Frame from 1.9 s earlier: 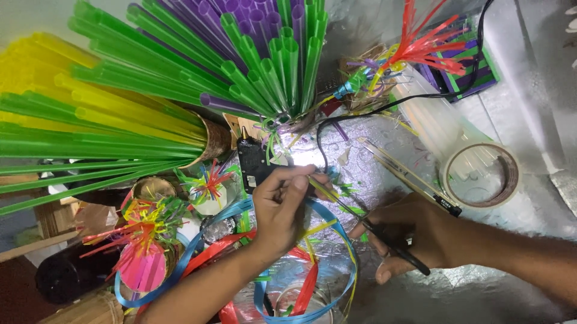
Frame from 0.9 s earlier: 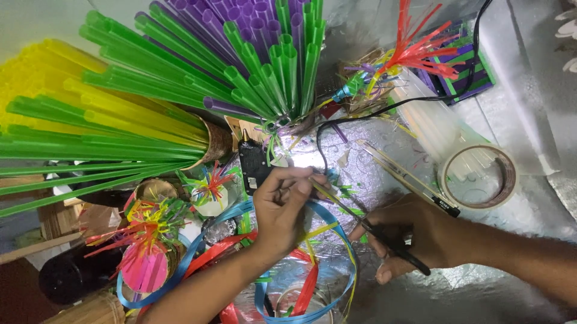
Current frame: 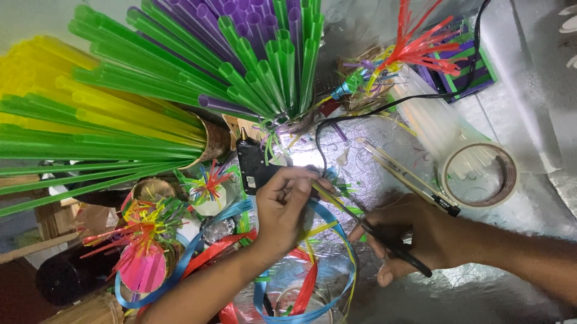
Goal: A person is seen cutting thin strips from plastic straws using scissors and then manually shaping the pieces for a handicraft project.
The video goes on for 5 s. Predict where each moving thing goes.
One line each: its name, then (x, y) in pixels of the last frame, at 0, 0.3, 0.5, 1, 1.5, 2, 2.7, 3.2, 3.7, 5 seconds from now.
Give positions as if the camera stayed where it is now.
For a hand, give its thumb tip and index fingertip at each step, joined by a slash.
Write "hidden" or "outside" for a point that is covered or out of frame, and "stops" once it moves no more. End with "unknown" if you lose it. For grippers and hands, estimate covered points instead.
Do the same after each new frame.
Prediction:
short yellow straw piece: (325, 192) (329, 197) (329, 197) (328, 195) (328, 193) (328, 193) (331, 195) (324, 189) (316, 183) (318, 189)
left hand: (308, 182)/(317, 178) (314, 188)/(323, 182) (314, 185)/(323, 183) (312, 185)/(321, 182) (312, 184)/(321, 181) (312, 184)/(321, 181) (319, 189)/(319, 179) (308, 181)/(310, 171) (300, 177)/(305, 167) (303, 180)/(304, 168)
right hand: (377, 286)/(355, 244) (378, 285)/(356, 243) (377, 284)/(355, 242) (376, 281)/(353, 240) (375, 282)/(352, 237) (375, 282)/(349, 234) (375, 279)/(350, 237) (378, 280)/(354, 238) stops

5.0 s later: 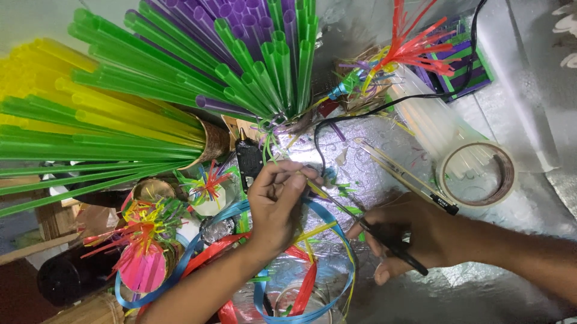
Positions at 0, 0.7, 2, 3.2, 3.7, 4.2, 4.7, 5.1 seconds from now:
left hand: (301, 180)/(302, 168) (301, 179)/(302, 167) (300, 180)/(306, 169) (299, 179)/(302, 169) (301, 180)/(305, 172) (301, 180)/(309, 173) (303, 180)/(312, 177) (310, 185)/(318, 183)

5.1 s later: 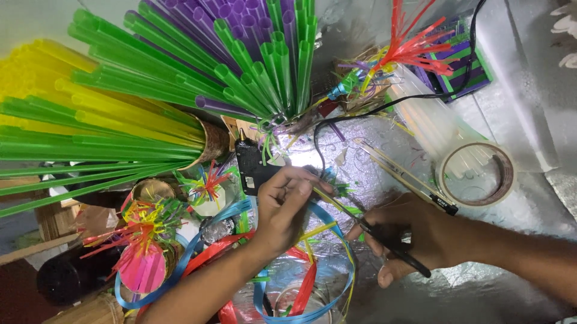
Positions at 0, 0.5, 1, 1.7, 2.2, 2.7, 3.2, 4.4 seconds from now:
left hand: (310, 185)/(317, 184) (309, 185)/(317, 183) (309, 185)/(317, 182) (311, 187)/(318, 183) (317, 189)/(322, 186) (315, 186)/(322, 184) (321, 190)/(323, 183) (303, 179)/(306, 169)

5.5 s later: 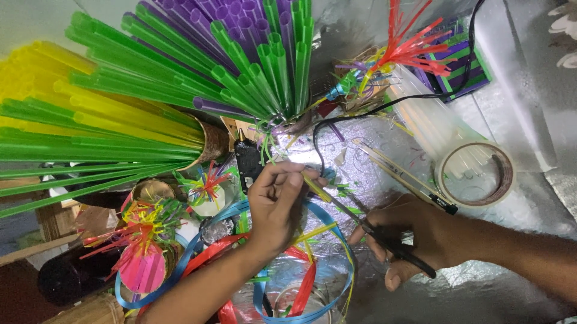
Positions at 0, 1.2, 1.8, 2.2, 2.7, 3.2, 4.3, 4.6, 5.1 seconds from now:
right hand: (392, 287)/(381, 257) (388, 288)/(361, 248) (388, 288)/(364, 251) (388, 288)/(357, 245) stops

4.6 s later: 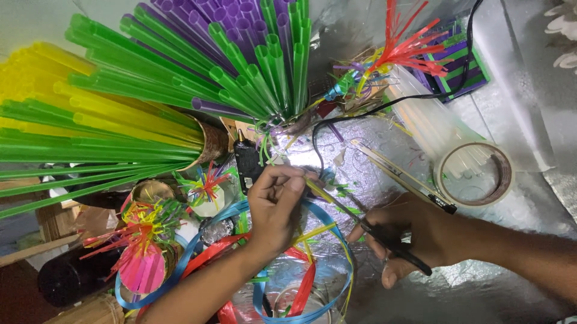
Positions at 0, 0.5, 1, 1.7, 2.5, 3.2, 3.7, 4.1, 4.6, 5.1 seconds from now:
short yellow straw piece: (316, 189) (321, 192) (318, 189) (320, 192) (325, 195) (330, 199) stops
left hand: (301, 181)/(302, 174) (306, 185)/(303, 176) (300, 179)/(306, 174) (304, 181)/(312, 176) (308, 182)/(316, 177) (313, 187)/(322, 183) stops
right hand: (384, 287)/(352, 241) (385, 289)/(355, 243) (383, 286)/(354, 241) (383, 287)/(354, 243) (383, 285)/(382, 254) (383, 286)/(354, 242) (384, 286)/(353, 243) (384, 283)/(352, 240) (382, 287)/(352, 239) (381, 273)/(353, 240)

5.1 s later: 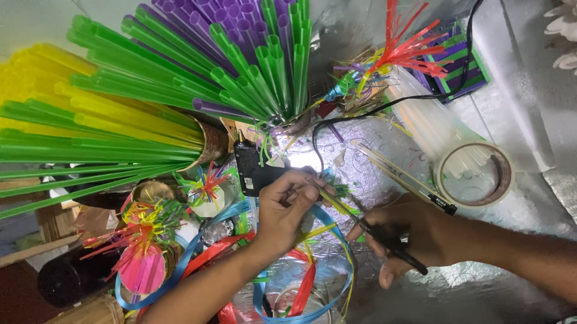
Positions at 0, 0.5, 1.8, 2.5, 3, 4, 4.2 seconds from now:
black-handled scissors: (369, 228) (368, 228) (371, 196) (383, 184) (388, 210) (358, 215) (354, 215)
short yellow straw piece: (330, 199) (335, 202) (311, 170) (319, 175) (327, 186) (347, 198) (344, 195)
left hand: (316, 189)/(322, 188) (323, 195)/(326, 191) (308, 184)/(309, 165) (320, 190)/(324, 180) (330, 205)/(325, 191) (342, 218)/(333, 202) (342, 215)/(333, 200)
right hand: (380, 274)/(353, 240) (379, 286)/(352, 237) (379, 251)/(356, 192) (388, 247)/(356, 176) (378, 220)/(377, 213) (371, 225)/(359, 195) (369, 223)/(358, 197)

